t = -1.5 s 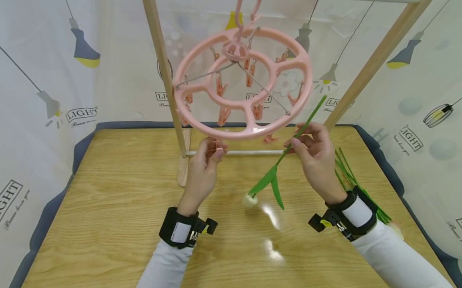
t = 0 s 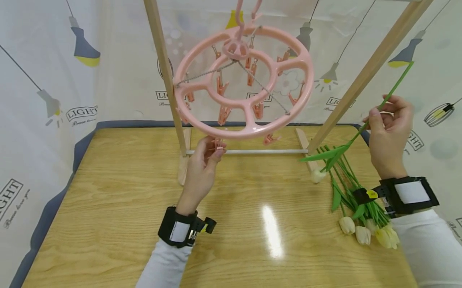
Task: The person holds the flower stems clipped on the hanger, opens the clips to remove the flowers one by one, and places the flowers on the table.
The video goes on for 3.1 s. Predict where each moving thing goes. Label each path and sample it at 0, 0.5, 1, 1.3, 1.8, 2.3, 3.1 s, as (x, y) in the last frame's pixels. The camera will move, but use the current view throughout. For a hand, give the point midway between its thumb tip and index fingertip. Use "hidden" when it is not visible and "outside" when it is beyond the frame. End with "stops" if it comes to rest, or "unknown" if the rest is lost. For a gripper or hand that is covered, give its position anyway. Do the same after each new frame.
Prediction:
white tulip with green stem: (357, 135) (374, 135) (394, 139) (393, 148) (385, 162) (370, 169) (366, 184)
right hand: (371, 104) (386, 100) (391, 97) (382, 107) (367, 124) (350, 143) (337, 158)

